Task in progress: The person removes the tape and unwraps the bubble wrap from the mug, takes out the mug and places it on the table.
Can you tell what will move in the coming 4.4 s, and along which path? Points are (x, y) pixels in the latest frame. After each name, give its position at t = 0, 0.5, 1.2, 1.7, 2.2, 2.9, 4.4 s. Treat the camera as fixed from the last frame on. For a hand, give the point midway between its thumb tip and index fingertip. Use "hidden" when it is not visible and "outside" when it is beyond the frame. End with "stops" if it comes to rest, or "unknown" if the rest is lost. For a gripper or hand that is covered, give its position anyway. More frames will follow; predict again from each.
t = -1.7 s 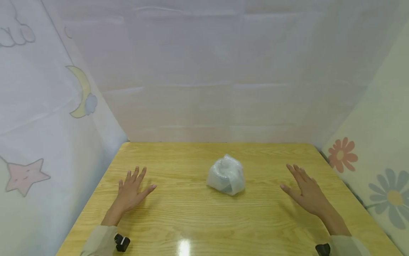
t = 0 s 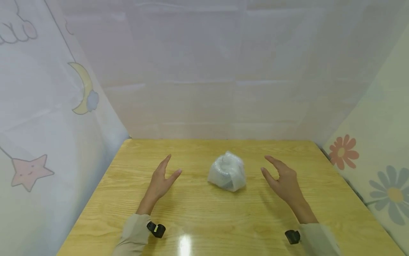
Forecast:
left hand: (179, 163) (192, 161) (206, 163) (215, 165) (223, 167) (229, 166) unknown
right hand: (269, 164) (260, 163) (252, 165) (250, 168) (247, 168) stops

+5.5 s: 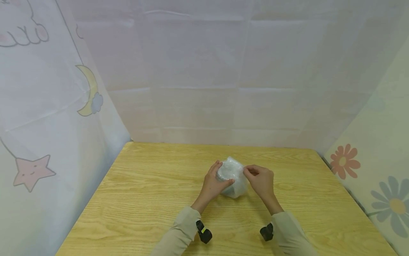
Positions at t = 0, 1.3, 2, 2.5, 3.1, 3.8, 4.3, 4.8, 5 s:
clear tape strip: (243, 169) (247, 170) (248, 171) (251, 172) (250, 172) (251, 175) (253, 176) (255, 178) (256, 178)
right hand: (249, 170) (253, 169) (257, 169) (260, 169) (258, 173) (257, 177) (260, 177) stops

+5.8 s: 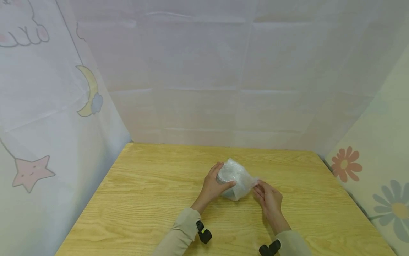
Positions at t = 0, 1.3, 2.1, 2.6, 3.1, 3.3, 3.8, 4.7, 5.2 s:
right hand: (264, 181) (258, 171) (249, 175) (248, 175) stops

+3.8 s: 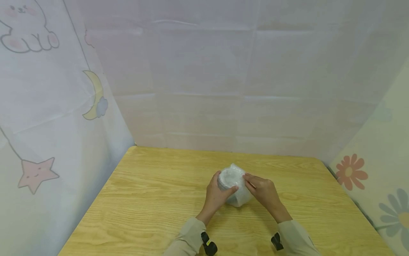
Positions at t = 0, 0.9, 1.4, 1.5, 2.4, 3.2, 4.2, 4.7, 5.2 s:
right hand: (249, 179) (249, 180) (248, 178) (249, 178) (252, 175) (248, 180) (251, 175) (253, 172) (257, 170)

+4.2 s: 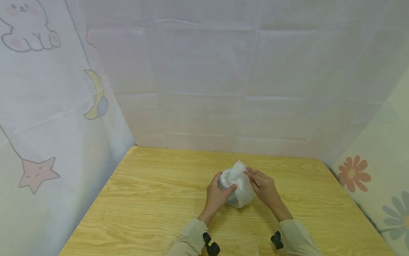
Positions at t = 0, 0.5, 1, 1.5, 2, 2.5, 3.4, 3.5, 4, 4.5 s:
right hand: (252, 176) (254, 174) (258, 171) (261, 171) (264, 169) (265, 171) (266, 174) (266, 173) (267, 172) (268, 170)

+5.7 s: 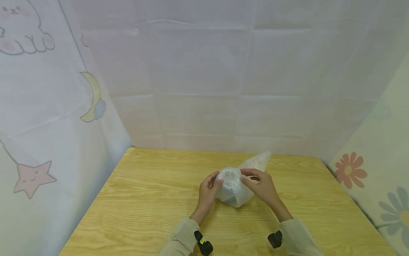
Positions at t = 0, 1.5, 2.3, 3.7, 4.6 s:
right hand: (245, 176) (240, 180) (244, 183) (235, 180) (242, 182)

